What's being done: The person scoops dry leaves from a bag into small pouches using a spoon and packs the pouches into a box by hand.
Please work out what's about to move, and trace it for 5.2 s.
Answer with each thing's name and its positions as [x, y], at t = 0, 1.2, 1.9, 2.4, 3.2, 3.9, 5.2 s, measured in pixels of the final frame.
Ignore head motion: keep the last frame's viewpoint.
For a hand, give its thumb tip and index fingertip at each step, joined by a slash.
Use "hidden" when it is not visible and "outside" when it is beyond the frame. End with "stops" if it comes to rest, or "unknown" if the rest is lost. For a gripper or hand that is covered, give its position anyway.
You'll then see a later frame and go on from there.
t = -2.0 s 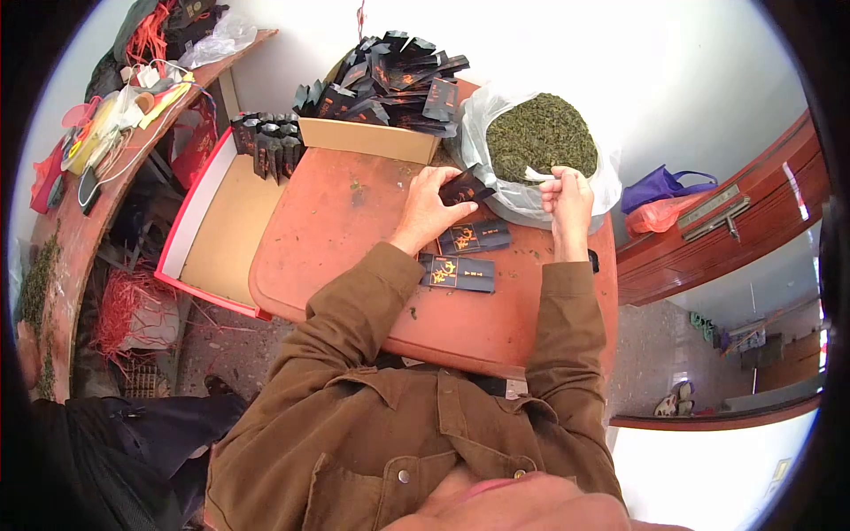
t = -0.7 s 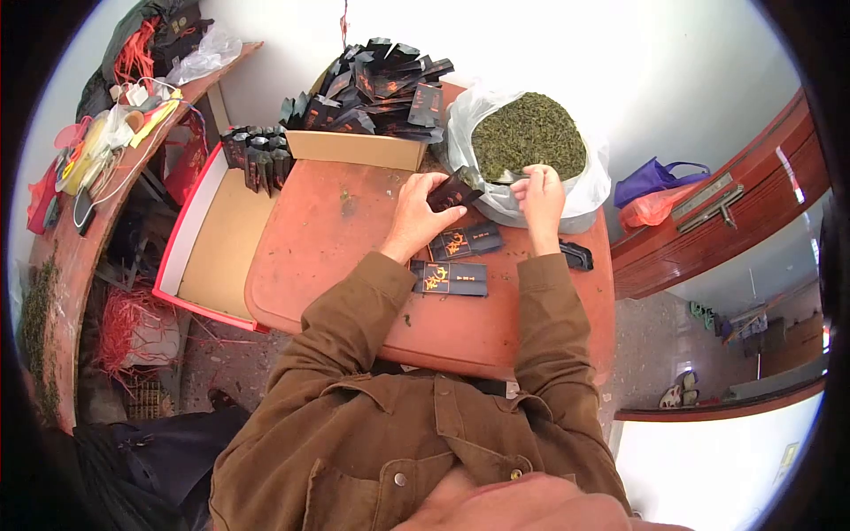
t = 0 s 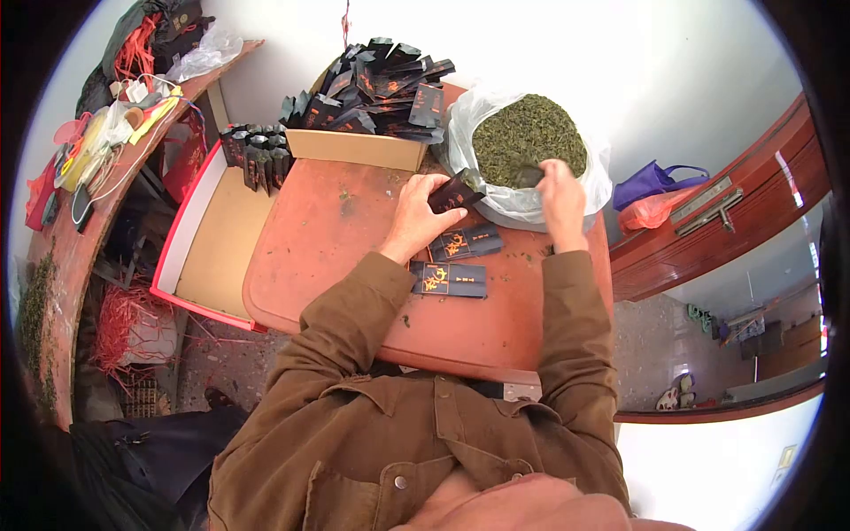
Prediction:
metal spoon: [530, 174] [525, 173] [525, 185] [554, 242] [543, 239] [538, 239] [534, 231]
black pouch with orange print: [456, 192] [455, 193] [443, 179] [231, 170] [241, 161] [243, 161] hidden
black pouch with orange print: [465, 243] [465, 243] [465, 243] [465, 243] [465, 243] [465, 243] [455, 223]
left hand: [460, 213]/[446, 184] [460, 212]/[444, 184] [451, 200]/[431, 172] [242, 181]/[225, 171] [243, 170]/[226, 157] [254, 179]/[228, 165] [452, 240]/[453, 205]
right hand: [548, 168]/[543, 166] [558, 168]/[544, 168] [571, 205]/[561, 199] [587, 242]/[573, 249] [555, 244]/[559, 246] [550, 245]/[557, 251] [562, 241]/[556, 232]

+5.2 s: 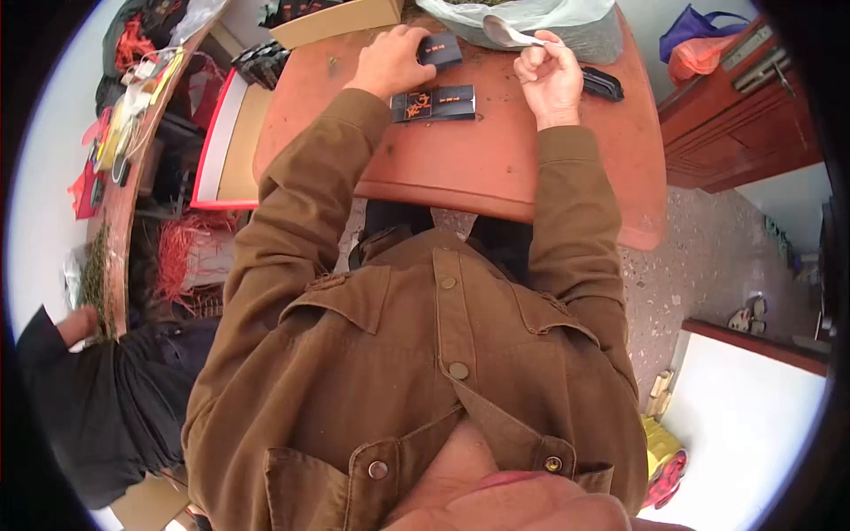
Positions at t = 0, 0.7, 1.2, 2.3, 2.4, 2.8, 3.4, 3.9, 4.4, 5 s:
metal spoon: [510, 35] [510, 38] [507, 26] [477, 18] [475, 16] outside outside outside outside outside
black pouch with orange print: [433, 52] [344, 49] [407, 12] [446, 26] [447, 24] [436, 16] stops
left hand: [429, 67]/[424, 35] [329, 44]/[344, 40] [413, 34]/outside [448, 42]/[435, 7] [447, 38]/[435, 8] [442, 29]/[423, 7] stops
right hand: [551, 43]/[538, 32] [541, 42]/[530, 32] [555, 31]/[543, 23] [510, 13]/[497, 14] [509, 10]/[496, 11] outside outside outside outside outside

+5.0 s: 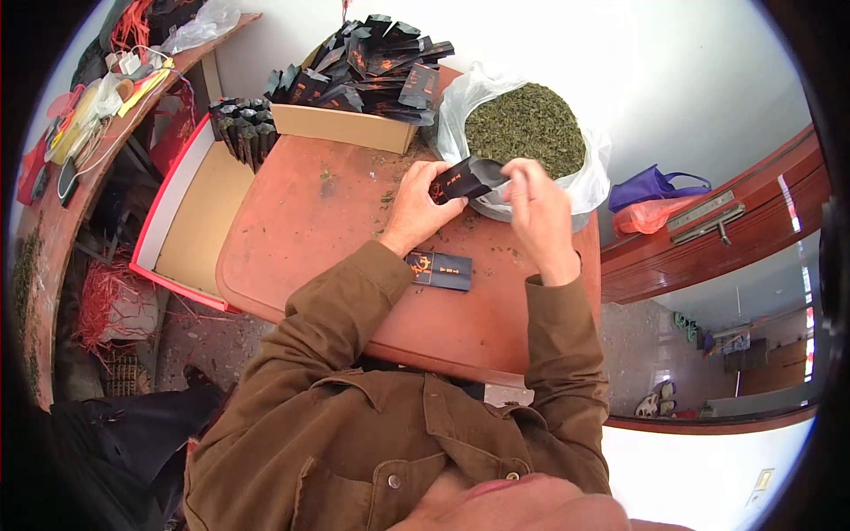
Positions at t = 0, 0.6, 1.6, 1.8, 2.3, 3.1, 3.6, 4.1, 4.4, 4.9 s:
metal spoon: [494, 173] [511, 173] [508, 172] [491, 174] [511, 180] [531, 173] [521, 171] [505, 170] [532, 167] [514, 175]
right hand: [520, 170]/[513, 169] [535, 159]/[523, 163] [540, 158]/[526, 164] [504, 170]/[501, 170] [541, 157]/[532, 170] [569, 168]/[552, 172] [551, 178]/[542, 176] [531, 162]/[520, 164] [566, 167]/[551, 165] [545, 197]/[540, 188]

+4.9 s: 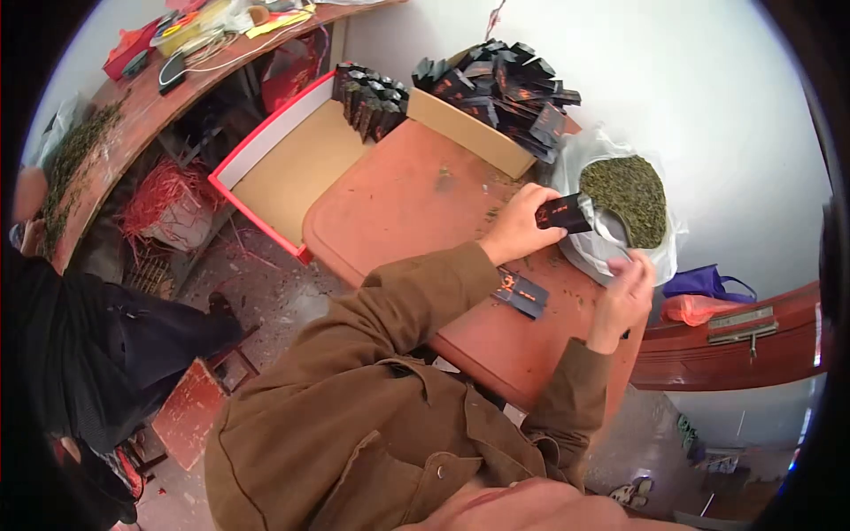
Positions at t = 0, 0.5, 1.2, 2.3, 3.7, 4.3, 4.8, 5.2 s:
metal spoon: [615, 232] [613, 302] [608, 304] [609, 301] [602, 304] [601, 305] [594, 305] [632, 281]
black pouch with orange print: [563, 214] [328, 105] [342, 90] [340, 94] hidden hidden hidden hidden
black pouch with orange print: [518, 292] [518, 292] [518, 292] [518, 292] [574, 277] [568, 279] [562, 285] [562, 258]
left hand: [560, 233]/[556, 197] [334, 122]/[326, 105] [345, 93]/[336, 85] [339, 97]/[321, 93] [563, 285]/[591, 257] [559, 291]/[576, 261] [554, 298]/[576, 271] [563, 283]/[571, 250]
right hand: [634, 259]/[630, 250] [636, 329]/[629, 320] [630, 323]/[620, 314] [629, 322]/[622, 312] [609, 326]/[600, 316] [624, 326]/[614, 315] [621, 325]/[610, 314] [655, 316]/[647, 302]

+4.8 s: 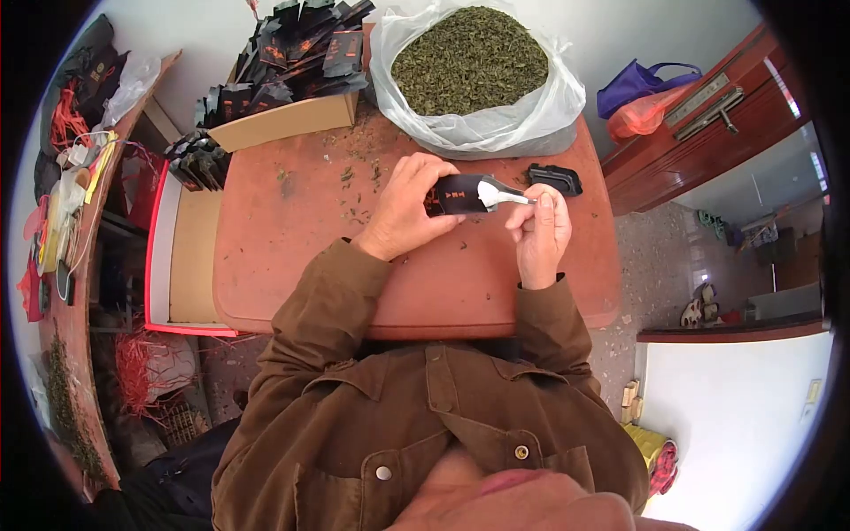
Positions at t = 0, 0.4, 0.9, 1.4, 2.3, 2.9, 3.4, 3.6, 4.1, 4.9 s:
metal spoon: [502, 195] [523, 143] [490, 86] [482, 98] [428, 117] [459, 104] [479, 96] [479, 99] [420, 118] [465, 99]
black pouch with orange print: [458, 194] [439, 168] [412, 143] stops
left hand: [454, 217]/[453, 175] [449, 196]/[435, 156] [424, 168]/[400, 137] [422, 162]/[396, 133] stops
right hand: [548, 197]/[528, 192] [580, 166]/[560, 155] [498, 81]/[491, 83] [510, 83]/[495, 84] [451, 112]/[443, 111] [478, 79]/[471, 95] [509, 81]/[493, 87] [513, 80]/[499, 89] [443, 115]/[438, 114] [498, 81]/[482, 92]

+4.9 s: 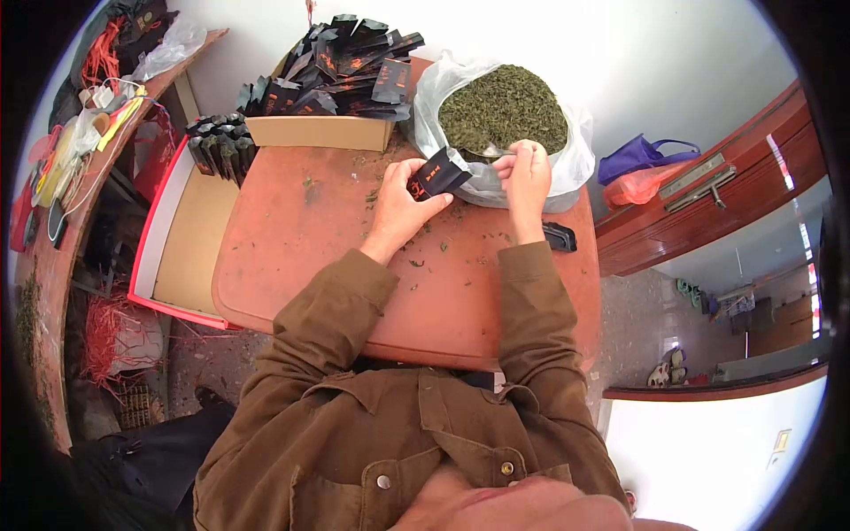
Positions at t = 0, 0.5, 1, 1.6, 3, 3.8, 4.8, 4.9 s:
metal spoon: [495, 151] [472, 165] [492, 201] [366, 279] [354, 277] [376, 278] [382, 285] [381, 286]
black pouch with orange print: [437, 175] [438, 175] [423, 167] [183, 182] [194, 158] hidden hidden hidden
left hand: [448, 199]/[426, 169] [447, 200]/[425, 169] [436, 193]/[411, 158] [192, 187]/[177, 183] [212, 175]/[195, 167] [309, 105]/[309, 65] [359, 83]/[377, 63] [368, 82]/[379, 56]
right hand: [527, 141]/[511, 147] [500, 156]/[494, 161] [544, 211]/[531, 209] [407, 259]/[397, 269] [395, 261]/[388, 273] [408, 255]/[402, 265] [401, 257]/[397, 264] [401, 258]/[396, 265]

